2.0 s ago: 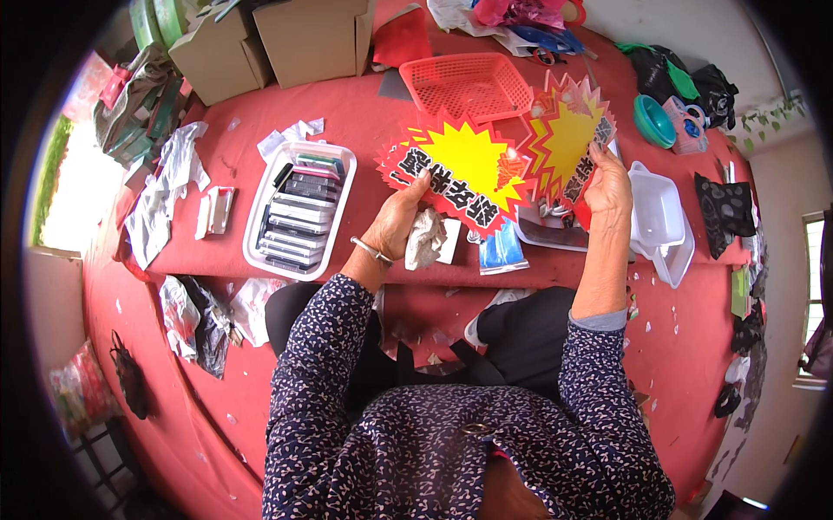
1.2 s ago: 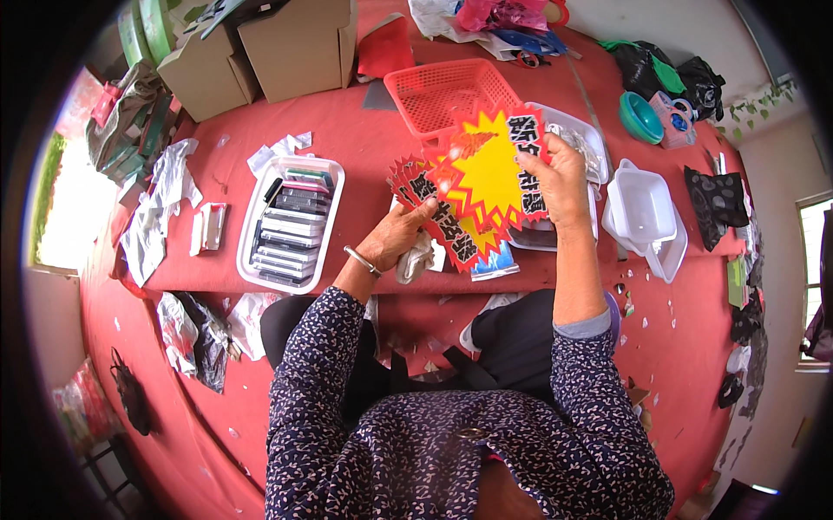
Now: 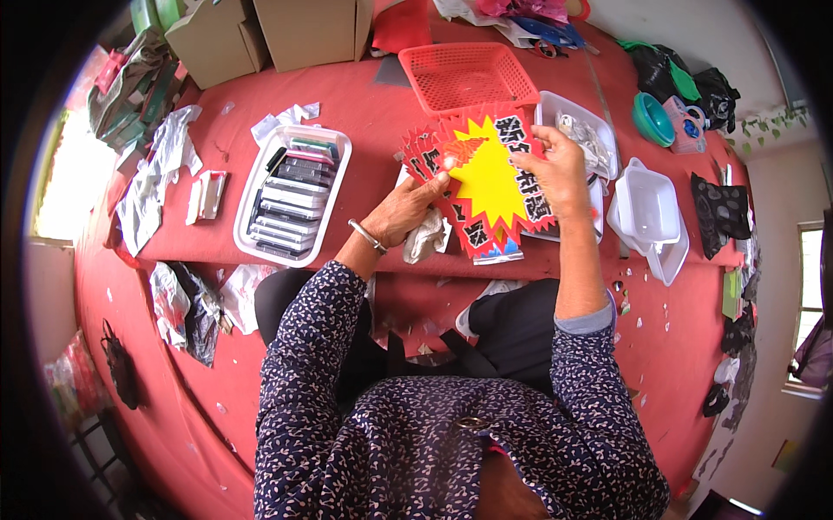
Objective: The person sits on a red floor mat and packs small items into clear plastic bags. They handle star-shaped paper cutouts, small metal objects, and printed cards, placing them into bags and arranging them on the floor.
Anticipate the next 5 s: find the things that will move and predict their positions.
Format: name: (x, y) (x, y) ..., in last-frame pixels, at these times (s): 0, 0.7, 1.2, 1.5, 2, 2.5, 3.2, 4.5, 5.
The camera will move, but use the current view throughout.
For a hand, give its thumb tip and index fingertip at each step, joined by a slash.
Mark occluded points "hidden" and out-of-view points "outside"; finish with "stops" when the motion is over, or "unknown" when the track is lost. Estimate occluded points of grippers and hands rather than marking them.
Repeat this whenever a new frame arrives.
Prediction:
stack of red and yellow starburst cards: (484, 177) (442, 276) (441, 282) (447, 277) (478, 156) (474, 185) (468, 178) (472, 138) (472, 177)
crumpled off-white cloth: (423, 238) (395, 257) (399, 251) (405, 241) (415, 223) (417, 241) (418, 235) (419, 206) (422, 225)
left hand: (438, 181)/(445, 179) (433, 245)/(441, 240) (454, 208)/(466, 222) (443, 185)/(466, 213) (417, 151)/(452, 165) (454, 200)/(456, 198) (448, 181)/(455, 181) (397, 139)/(423, 156) (404, 142)/(432, 157)
right hand: (514, 157)/(525, 135) (468, 268)/(461, 270) (454, 256)/(433, 170) (460, 252)/(462, 196) (514, 143)/(507, 152) (497, 167)/(518, 143) (497, 171)/(496, 161) (516, 145)/(513, 132) (510, 155)/(505, 151)

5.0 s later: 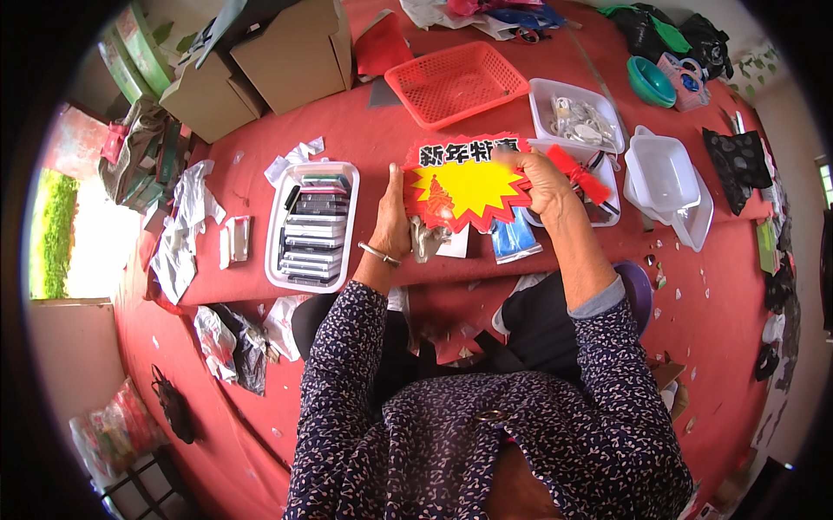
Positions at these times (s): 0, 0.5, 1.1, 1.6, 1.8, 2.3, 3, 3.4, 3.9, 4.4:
stack of red and yellow starburst cards: (466, 183) (457, 146) (443, 172) (448, 156) (442, 156) (388, 151) (424, 168) (448, 182) (460, 179) (482, 120)
crumpled off-white cloth: (428, 238) (402, 207) (372, 199) (430, 228) (440, 234) (422, 206) (453, 157) (434, 155) (533, 165) (523, 163)
left hand: (394, 165)/(425, 172) (363, 188)/(394, 180) (334, 183)/(354, 171) (405, 174)/(436, 184) (416, 179)/(442, 183) (383, 167)/(413, 162) (422, 183)/(431, 177) (446, 194)/(455, 189) (439, 193)/(445, 176) (414, 170)/(441, 176)
right hand: (497, 154)/(493, 151) (476, 184)/(473, 164) (478, 189)/(465, 170) (479, 156)/(481, 142) (470, 159)/(473, 147) (414, 221)/(419, 187) (472, 161)/(471, 149) (457, 159)/(448, 148) (517, 138)/(522, 152) (497, 151)/(499, 142)

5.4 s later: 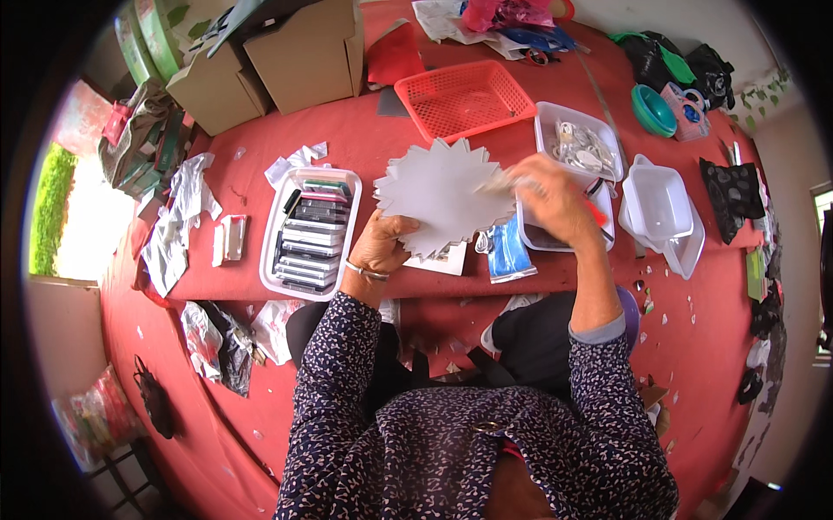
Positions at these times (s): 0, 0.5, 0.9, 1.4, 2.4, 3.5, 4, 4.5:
stack of red and yellow starburst cards: (444, 198) (457, 211) (466, 214) (434, 181) (444, 202) (474, 232) (442, 205) (451, 208)
crumpled off-white cloth: (505, 183) (502, 155) (535, 208) (491, 222) (472, 200) (555, 175) (468, 190) (523, 191)
left hand: (415, 225)/(424, 185) (426, 243)/(435, 208) (417, 236)/(429, 205) (422, 208)/(439, 189) (448, 208)/(460, 198) (459, 247)/(466, 218) (452, 221)/(454, 199) (442, 225)/(445, 198)
right hand: (521, 187)/(516, 177) (522, 164)/(519, 155) (521, 172)/(509, 177) (482, 184)/(477, 170) (494, 181)/(489, 170) (569, 143)/(551, 148) (478, 176)/(489, 160) (539, 148)/(507, 162)

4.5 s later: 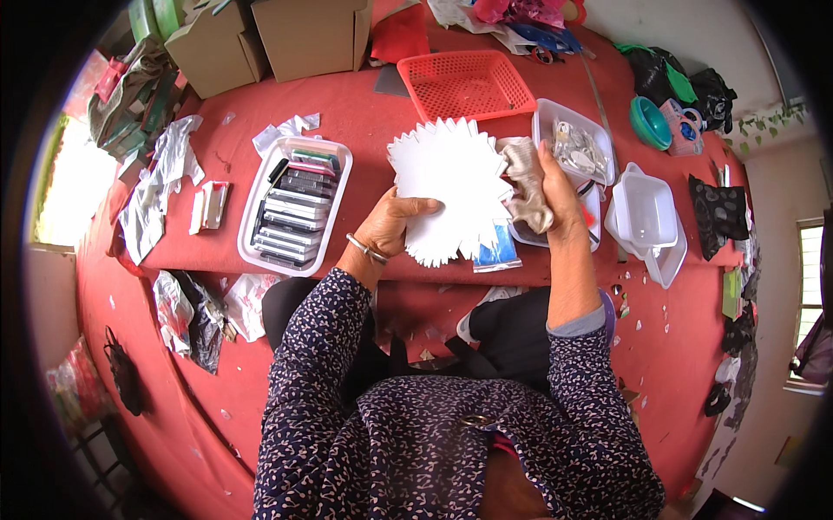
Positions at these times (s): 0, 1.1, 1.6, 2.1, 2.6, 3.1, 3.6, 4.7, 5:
stack of red and yellow starburst cards: (450, 190) (441, 153) (467, 197) (472, 210) (467, 221) (468, 209) (465, 210) (440, 174) (456, 190)
crumpled off-white cloth: (523, 182) (482, 214) (528, 141) (577, 163) (496, 143) (543, 221) (534, 232) (539, 185) (502, 157)
left hand: (440, 206)/(444, 179) (415, 170)/(422, 156) (451, 196)/(458, 183) (447, 204)/(453, 190) (443, 216)/(448, 200) (441, 196)/(444, 181) (413, 157)/(430, 176) (424, 180)/(427, 168) (440, 193)/(442, 179)
right hand: (546, 142)/(511, 151) (480, 172)/(479, 164) (523, 129)/(537, 111) (584, 137)/(583, 163) (504, 154)/(504, 143) (520, 171)/(516, 185) (504, 189)/(496, 183) (553, 156)/(532, 159) (507, 151)/(494, 156)

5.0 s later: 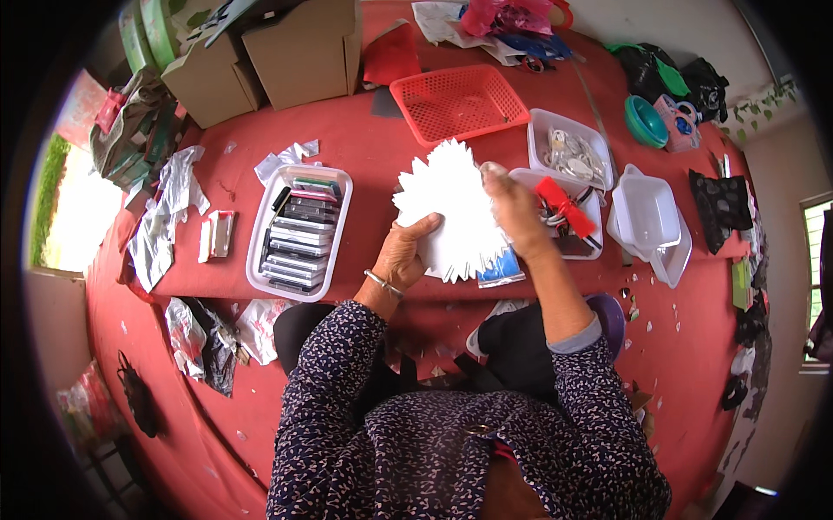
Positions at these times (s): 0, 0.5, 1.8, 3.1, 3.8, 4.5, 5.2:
stack of red and yellow starburst cards: (453, 211) (454, 214) (453, 222) (435, 173) (424, 196) (456, 218) (451, 227)
crumpled off-white cloth: (495, 175) (542, 185) (540, 200) (527, 240) (532, 223) (538, 200) (511, 265)
left hand: (437, 215)/(439, 201) (445, 215)/(447, 203) (443, 222)/(446, 209) (420, 208)/(435, 194) (418, 203)/(423, 189) (438, 224)/(445, 205) (443, 225)/(444, 209)
right hand: (498, 169)/(488, 174) (538, 155)/(522, 165) (551, 161)/(543, 163) (465, 216)/(465, 203) (524, 189)/(523, 187) (550, 156)/(537, 168) (469, 208)/(467, 202)

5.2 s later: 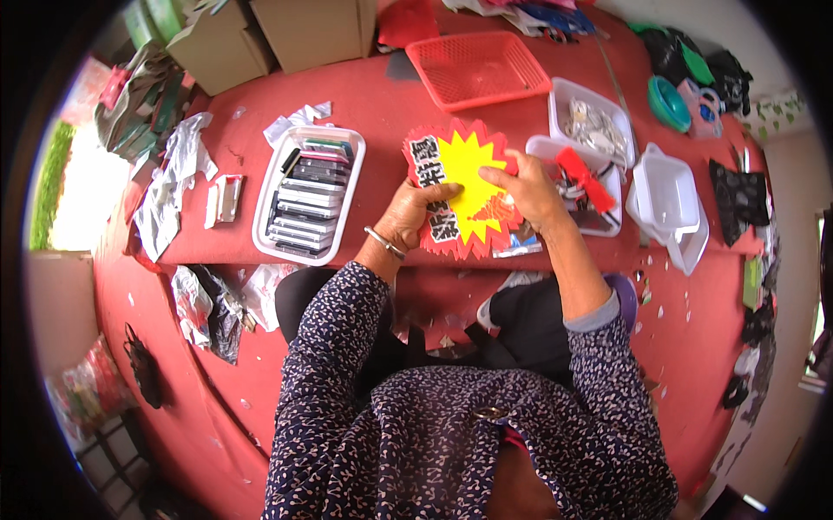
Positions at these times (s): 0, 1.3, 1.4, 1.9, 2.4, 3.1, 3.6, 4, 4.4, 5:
stack of red and yellow starburst cards: (462, 188) (465, 143) (457, 153) (468, 171) (467, 162) (485, 165) (467, 166) (447, 164) (334, 120) (300, 192)
crumpled off-white cloth: (526, 231) (483, 225) (480, 230) (491, 262) (537, 225) (502, 246) (496, 251) (531, 211) (533, 203) (524, 209)
left hand: (454, 186)/(456, 170) (390, 161)/(421, 159) (410, 174)/(429, 165) (458, 209)/(460, 194) (451, 198)/(455, 184) (450, 204)/(455, 192) (449, 205)/(454, 203) (438, 194)/(439, 199) (322, 160)/(329, 159) (292, 215)/(293, 213)
right hand: (482, 168)/(480, 163) (474, 157)/(465, 145) (472, 163)/(466, 151) (490, 195)/(481, 183) (549, 159)/(515, 178) (506, 183)/(494, 172) (485, 190)/(478, 181) (537, 161)/(529, 171) (547, 155)/(540, 164) (531, 162)/(525, 172)

